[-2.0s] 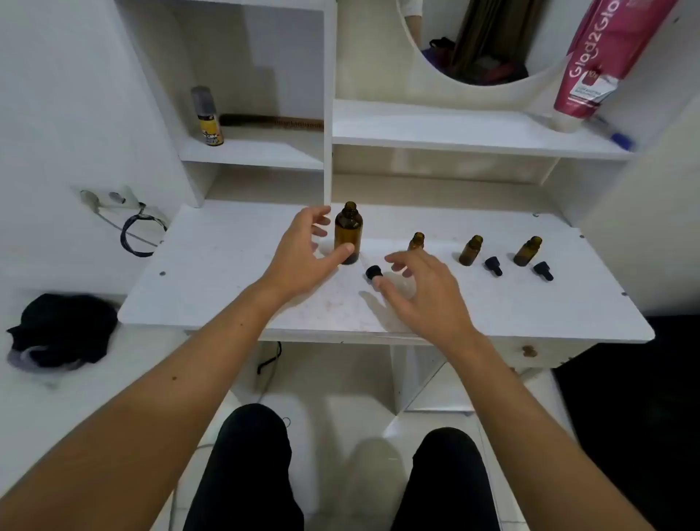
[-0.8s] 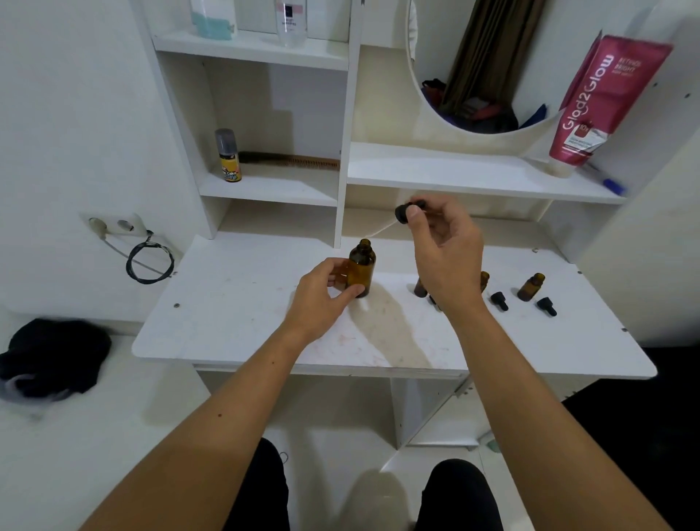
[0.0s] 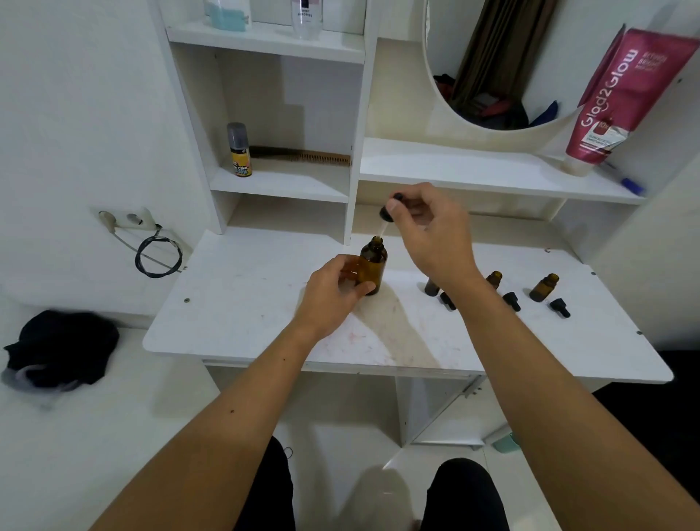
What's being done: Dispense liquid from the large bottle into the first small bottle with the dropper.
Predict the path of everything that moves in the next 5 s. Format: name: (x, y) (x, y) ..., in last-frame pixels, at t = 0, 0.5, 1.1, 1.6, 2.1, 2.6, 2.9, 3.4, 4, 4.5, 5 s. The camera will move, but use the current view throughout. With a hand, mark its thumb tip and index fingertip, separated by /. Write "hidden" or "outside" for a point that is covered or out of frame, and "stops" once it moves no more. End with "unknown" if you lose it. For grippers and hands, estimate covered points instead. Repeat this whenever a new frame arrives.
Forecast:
large glass dropper with black cap: (388, 214) (377, 238) (384, 220) (446, 204) (487, 230) (459, 246) (450, 253) (446, 252) (447, 213) (406, 198) (382, 227)
left hand: (372, 284)/(360, 262) (371, 282)/(360, 261) (371, 283)/(358, 263) (390, 303)/(373, 286) (441, 292)/(426, 266) (440, 286)/(433, 270) (440, 286)/(433, 271) (438, 284)/(432, 270) (397, 302)/(385, 281) (378, 282)/(360, 256) (376, 281)/(360, 258)
right hand: (395, 203)/(394, 200) (380, 229)/(380, 232) (389, 211)/(388, 206) (459, 193)/(457, 184) (497, 223)/(497, 215) (465, 239)/(463, 237) (455, 245)/(452, 243) (450, 244)/(448, 243) (456, 202)/(455, 196) (415, 189)/(413, 182) (388, 218)/(386, 222)

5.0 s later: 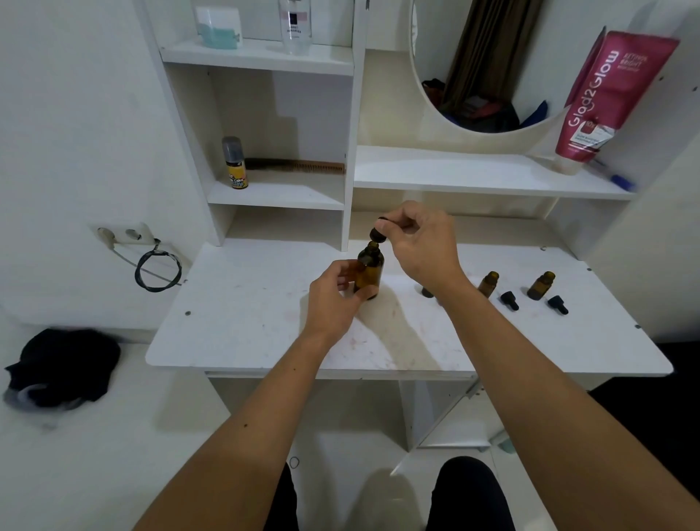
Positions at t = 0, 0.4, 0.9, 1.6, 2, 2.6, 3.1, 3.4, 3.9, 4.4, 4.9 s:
large glass dropper with black cap: (378, 233) (385, 214) (452, 225) (450, 251) (446, 252) (445, 253) (456, 223) (422, 203) (386, 214) (378, 235) (390, 210)
left hand: (375, 286)/(358, 264) (376, 287)/(349, 263) (414, 302)/(399, 283) (440, 285)/(430, 271) (439, 287)/(430, 273) (436, 289)/(428, 271) (392, 302)/(389, 289) (365, 284)/(343, 266) (375, 288)/(358, 265) stops
right hand: (383, 224)/(382, 228) (392, 205)/(390, 197) (462, 215)/(461, 207) (455, 244)/(454, 239) (452, 244)/(448, 244) (450, 245)/(447, 242) (463, 215)/(462, 207) (436, 193)/(432, 186) (391, 206)/(390, 199) (381, 227)/(380, 230) (396, 200)/(394, 195)

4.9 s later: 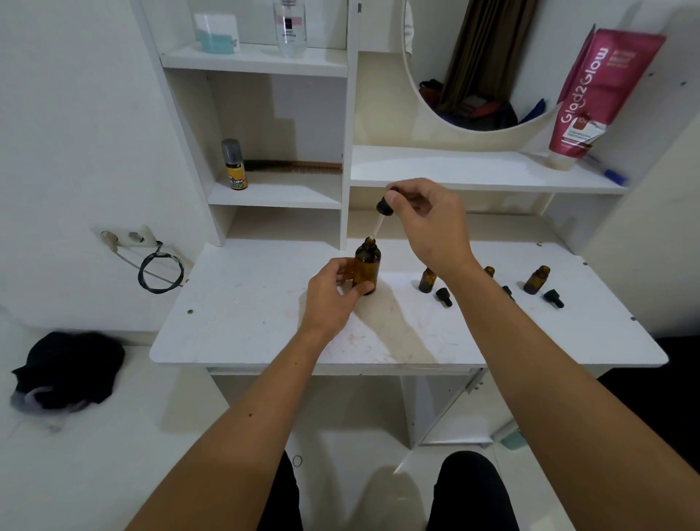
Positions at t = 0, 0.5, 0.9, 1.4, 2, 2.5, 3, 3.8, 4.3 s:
large glass dropper with black cap: (385, 207) (445, 209) (463, 228) (459, 233) (439, 250) (435, 250) (438, 217) (385, 206) (370, 241)
left hand: (372, 284)/(354, 262) (384, 295)/(366, 283) (431, 291)/(411, 269) (435, 282)/(425, 268) (436, 282)/(426, 269) (433, 283)/(425, 271) (413, 307)/(400, 284) (372, 282)/(354, 262) (370, 281)/(353, 262)
right hand: (391, 197)/(389, 192) (458, 199)/(455, 192) (476, 220)/(474, 213) (472, 226)/(469, 223) (445, 241)/(442, 239) (444, 244)/(440, 241) (450, 210)/(447, 201) (392, 200)/(389, 191) (376, 232)/(376, 223)

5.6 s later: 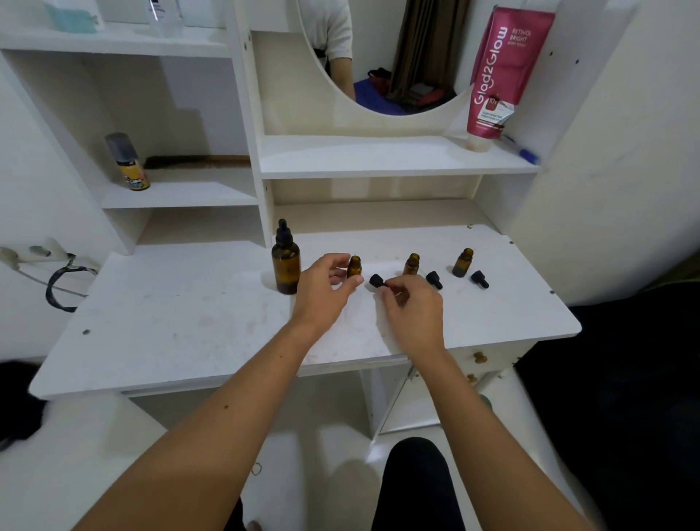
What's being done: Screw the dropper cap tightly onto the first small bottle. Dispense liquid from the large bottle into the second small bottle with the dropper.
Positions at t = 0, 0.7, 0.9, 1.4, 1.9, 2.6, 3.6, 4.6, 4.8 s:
small black dropper cap: (378, 281) (375, 242) (364, 247) (355, 257) (354, 257) (354, 258) (354, 259) hidden hidden
left hand: (360, 276)/(348, 256) (358, 276)/(351, 261) (357, 276)/(351, 261) (355, 276)/(350, 261) (355, 277)/(349, 262) (353, 276)/(349, 262) (353, 277)/(348, 262) (294, 285)/(272, 269) (301, 283)/(275, 258)
right hand: (386, 288)/(388, 283) (388, 244)/(384, 232) (374, 246)/(367, 233) (359, 255)/(361, 245) (364, 258)/(360, 246) (356, 259)/(357, 250) (359, 260)/(360, 254) (306, 240)/(313, 224) (290, 229)/(294, 214)

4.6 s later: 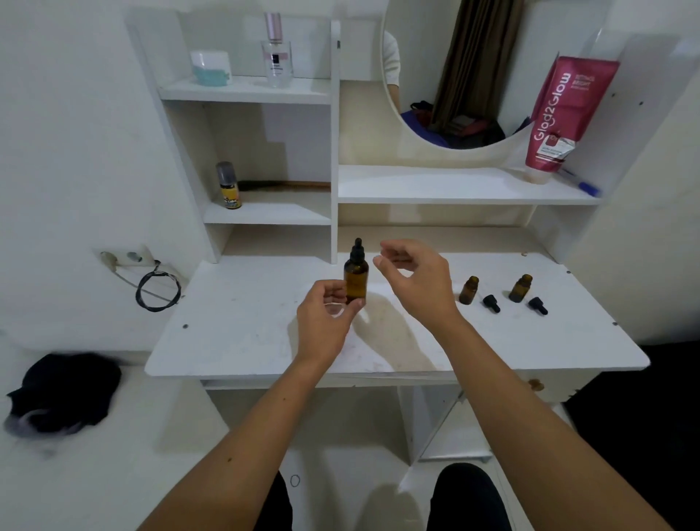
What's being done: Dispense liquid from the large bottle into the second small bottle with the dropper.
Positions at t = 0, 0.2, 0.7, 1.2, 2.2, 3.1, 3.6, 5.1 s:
large glass dropper with black cap: (358, 252) (358, 252) (358, 253) (367, 222) (507, 237) (483, 263) (484, 264) (385, 210)
left hand: (364, 298)/(343, 282) (368, 297)/(344, 272) (363, 292)/(347, 274) (364, 294)/(345, 275) (465, 309)/(445, 288) (468, 293)/(464, 282) (468, 293)/(465, 282) (362, 294)/(339, 273)
right hand: (380, 257)/(385, 244) (364, 247)/(367, 234) (357, 248)/(357, 249) (372, 215)/(368, 212) (519, 229)/(516, 220) (488, 256)/(486, 260) (488, 258)/(488, 261) (393, 202)/(392, 194)

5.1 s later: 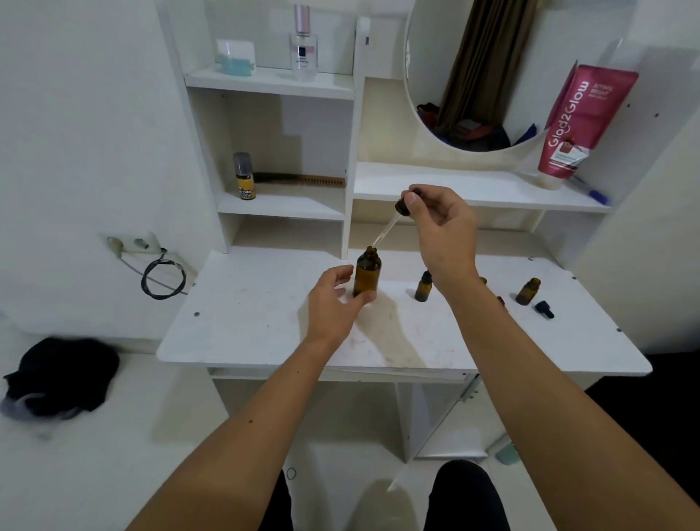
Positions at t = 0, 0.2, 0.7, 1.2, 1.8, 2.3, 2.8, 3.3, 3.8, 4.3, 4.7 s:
large glass dropper with black cap: (404, 207) (392, 216) (372, 244) (385, 218) (470, 237) (529, 245) (499, 262) (493, 264) (494, 260) (486, 234) (419, 217)
left hand: (374, 290)/(352, 268) (373, 289)/(357, 269) (370, 288)/(355, 270) (373, 288)/(356, 270) (425, 309)/(410, 293) (482, 304)/(462, 281) (480, 294)/(470, 280) (477, 294)/(473, 283) (480, 294)/(471, 283) (455, 312)/(441, 293) (385, 297)/(367, 281)
right hand: (413, 200)/(412, 192) (400, 208)/(398, 201) (372, 238)/(372, 238) (391, 210)/(391, 203) (482, 230)/(480, 222) (541, 238)/(538, 233) (504, 256)/(501, 253) (498, 256)/(496, 257) (500, 256)/(497, 253) (494, 228)/(493, 220) (428, 210)/(427, 203)

